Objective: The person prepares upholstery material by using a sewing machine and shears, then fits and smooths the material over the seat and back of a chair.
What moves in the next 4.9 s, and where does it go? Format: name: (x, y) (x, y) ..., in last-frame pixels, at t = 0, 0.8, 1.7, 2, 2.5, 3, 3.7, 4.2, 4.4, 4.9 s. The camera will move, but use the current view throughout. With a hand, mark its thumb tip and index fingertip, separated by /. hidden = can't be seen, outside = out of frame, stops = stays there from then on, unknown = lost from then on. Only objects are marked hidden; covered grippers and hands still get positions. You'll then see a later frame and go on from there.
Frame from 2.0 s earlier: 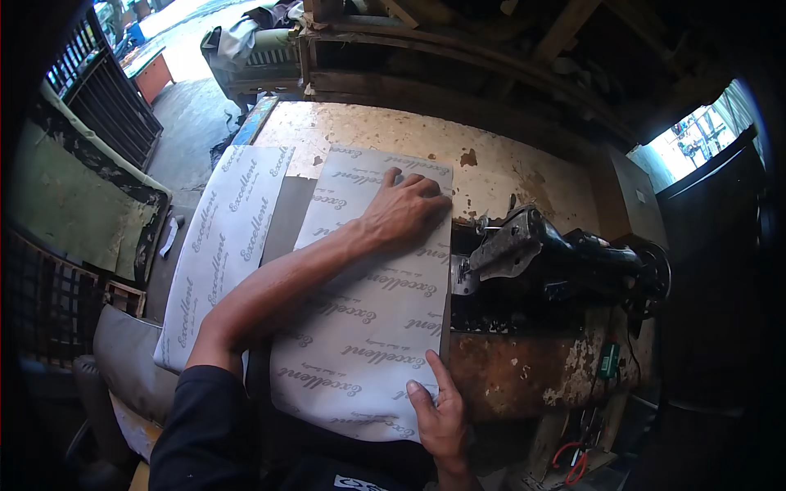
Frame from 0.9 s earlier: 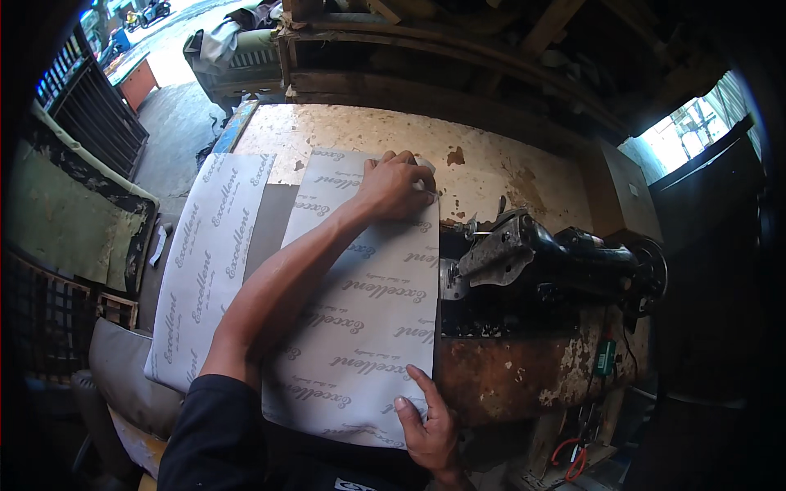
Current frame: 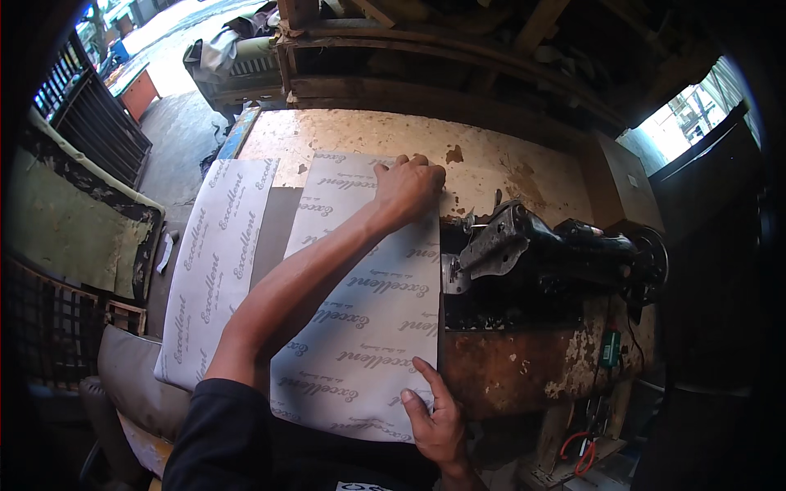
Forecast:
gray faux-leather sheet with white printed backing: (327, 292) (319, 314) (327, 339) (330, 331) stops
left hand: (433, 192)/(434, 186) (422, 261)/(430, 239) (433, 307)/(442, 274) (437, 308)/(443, 276) (435, 314)/(449, 283) (423, 315)/(446, 285) (428, 317)/(444, 287) (428, 312)/(446, 283) (428, 310)/(445, 281) (431, 315)/(451, 288)
right hand: (406, 392)/(419, 361) (400, 425)/(416, 430) (474, 313)/(476, 303) (451, 280)/(458, 271) (479, 276)/(482, 273) (462, 243)/(458, 217) (474, 220)/(474, 189) (474, 234)/(470, 205) (473, 230)/(472, 203) (469, 233)/(466, 207)

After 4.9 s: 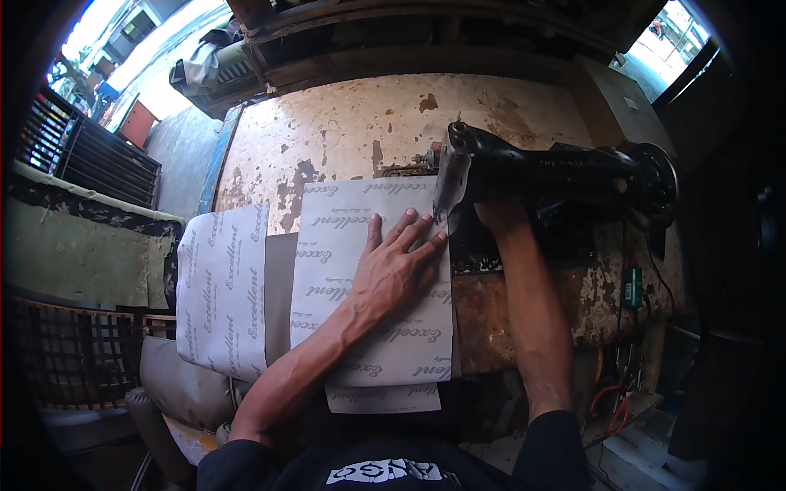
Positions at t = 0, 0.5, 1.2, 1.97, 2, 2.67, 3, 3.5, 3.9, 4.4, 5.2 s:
gray faux-leather sheet with white printed backing: (325, 290) (325, 287) (332, 289) (338, 282) (338, 281) (335, 247) (337, 255) (339, 267) (339, 257) (329, 239) (331, 228)
left hand: (425, 265)/(442, 236) (421, 254)/(434, 223) (416, 282)/(438, 258) (415, 285)/(439, 258) (415, 284)/(439, 257) (413, 257)/(435, 233) (414, 280)/(439, 262) (416, 294)/(439, 264) (416, 293)/(436, 263) (410, 289)/(437, 256) (420, 257)/(435, 239)
right hand: (459, 180)/(451, 155) (459, 288)/(459, 301) (426, 434)/(435, 430) (446, 435)/(458, 426) (447, 435)/(459, 425) (432, 414)/(429, 409) (411, 420)/(405, 416) (434, 413)/(432, 413) (440, 409)/(438, 412) (427, 415)/(426, 408) (420, 413)/(414, 406)

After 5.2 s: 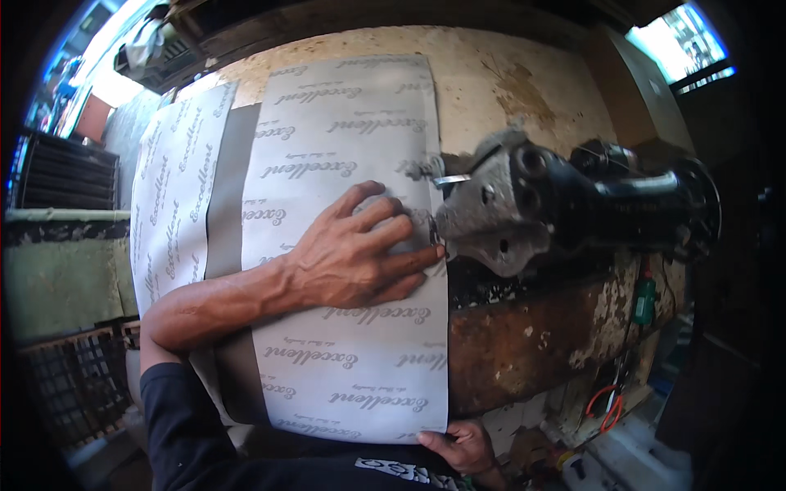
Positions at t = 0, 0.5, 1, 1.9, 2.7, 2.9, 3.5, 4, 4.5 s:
gray faux-leather sheet with white printed backing: (295, 239) (307, 273) (304, 276) (310, 259) (314, 285) (324, 297) (342, 307) (328, 297) (312, 273)
left hand: (412, 276)/(432, 253) (390, 333)/(430, 315) (386, 336)/(422, 316) (391, 308)/(427, 282) (396, 352)/(426, 321) (395, 357)/(416, 319) (415, 363)/(418, 313) (415, 364)/(419, 316) (394, 351)/(418, 312)
right hand: (420, 438)/(413, 427) (403, 419)/(391, 404) (397, 419)/(390, 409) (413, 417)/(404, 408) (401, 389)/(403, 365) (407, 386)/(396, 368) (381, 436)/(397, 393) (361, 431)/(385, 411) (354, 419)/(376, 404)

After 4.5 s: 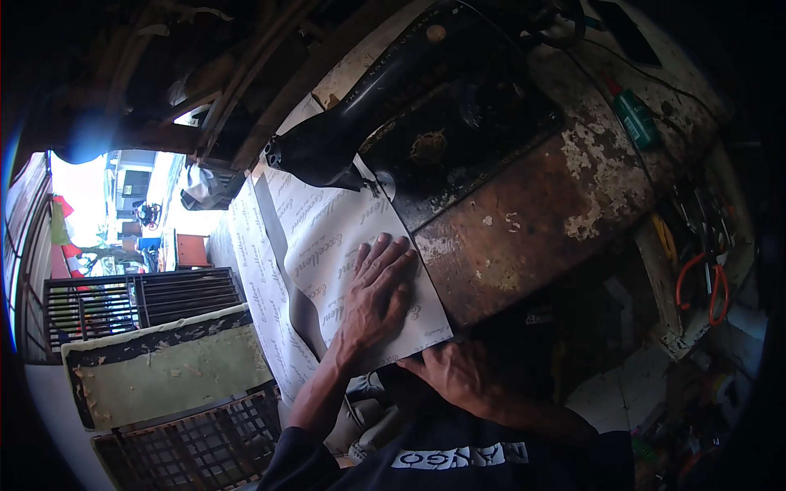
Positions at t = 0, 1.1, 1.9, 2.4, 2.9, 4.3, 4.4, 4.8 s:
gray faux-leather sheet with white printed backing: (319, 248) (298, 221) (293, 226) (292, 227) (291, 225) (285, 214) stops
left hand: (400, 287)/(409, 251) (382, 240)/(389, 207) (391, 239)/(398, 225) (387, 285)/(397, 240) (373, 270)/(399, 241) (369, 233)/(382, 204) stops
right hand: (398, 363)/(428, 353) (409, 314)/(406, 294) (400, 292)/(396, 274) (403, 291)/(402, 275) (409, 302)/(397, 274) (424, 208)/(402, 196) (424, 210)/(401, 197) (411, 192)/(398, 184)

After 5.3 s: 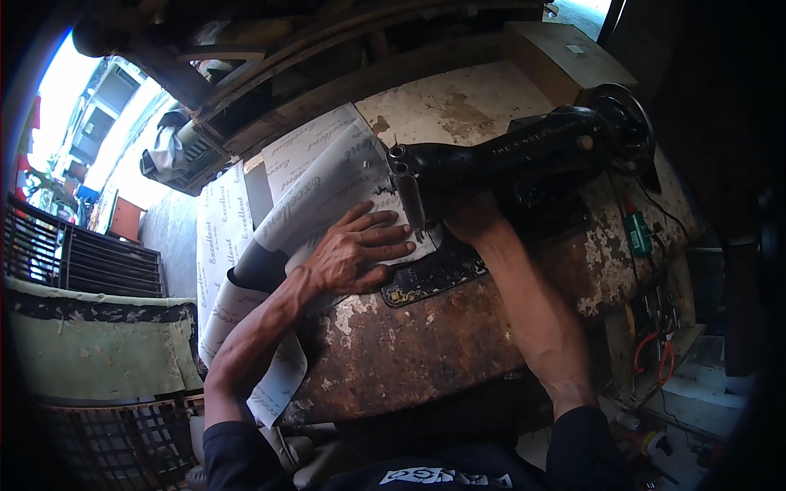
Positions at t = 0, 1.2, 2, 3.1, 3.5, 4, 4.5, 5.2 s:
gray faux-leather sheet with white printed backing: (295, 228) (284, 252) (259, 311) (255, 344) (265, 352) (268, 345) (252, 392) (270, 398)
orange-handled shears: (657, 342) (657, 342) (652, 322) (391, 418) (438, 424) (524, 303) (516, 404) (516, 404)
left hand: (384, 269)/(410, 248) (370, 289)/(396, 255) (349, 392)/(356, 363) (344, 388)/(347, 366) (375, 426)/(388, 414) (294, 404)/(259, 388) (394, 451)/(387, 440) (441, 476)/(451, 471)
right hand: (430, 189)/(422, 164) (466, 209)/(456, 202) (650, 327)/(663, 319) (404, 393)/(394, 384) (445, 421)/(439, 383) (519, 311)/(537, 278) (439, 423)/(444, 366) (449, 460)/(437, 381)

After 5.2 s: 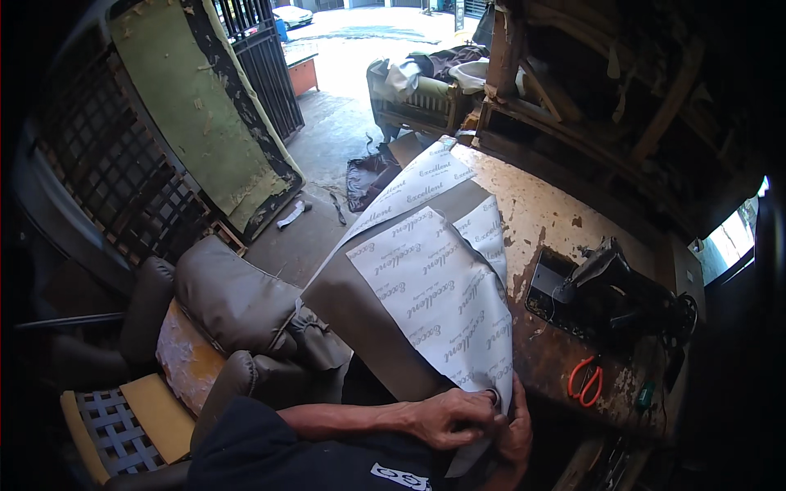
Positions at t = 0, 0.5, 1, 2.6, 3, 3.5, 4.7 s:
gray faux-leather sheet with white printed backing: (411, 282) (419, 286) (421, 284) (444, 321) (441, 319) (456, 321) (269, 321)
left hand: (474, 431)/(485, 431) (473, 444)/(476, 442) (456, 403)/(470, 394) (446, 314)/(454, 296) (443, 313)/(437, 279) (446, 367)/(451, 337) (227, 385)/(227, 360)
right hand: (498, 417)/(509, 372) (498, 406)/(514, 373) (514, 392)/(519, 372) (530, 422)/(552, 411) (548, 379)/(553, 373) (570, 404)/(588, 394) (371, 179)/(349, 165)

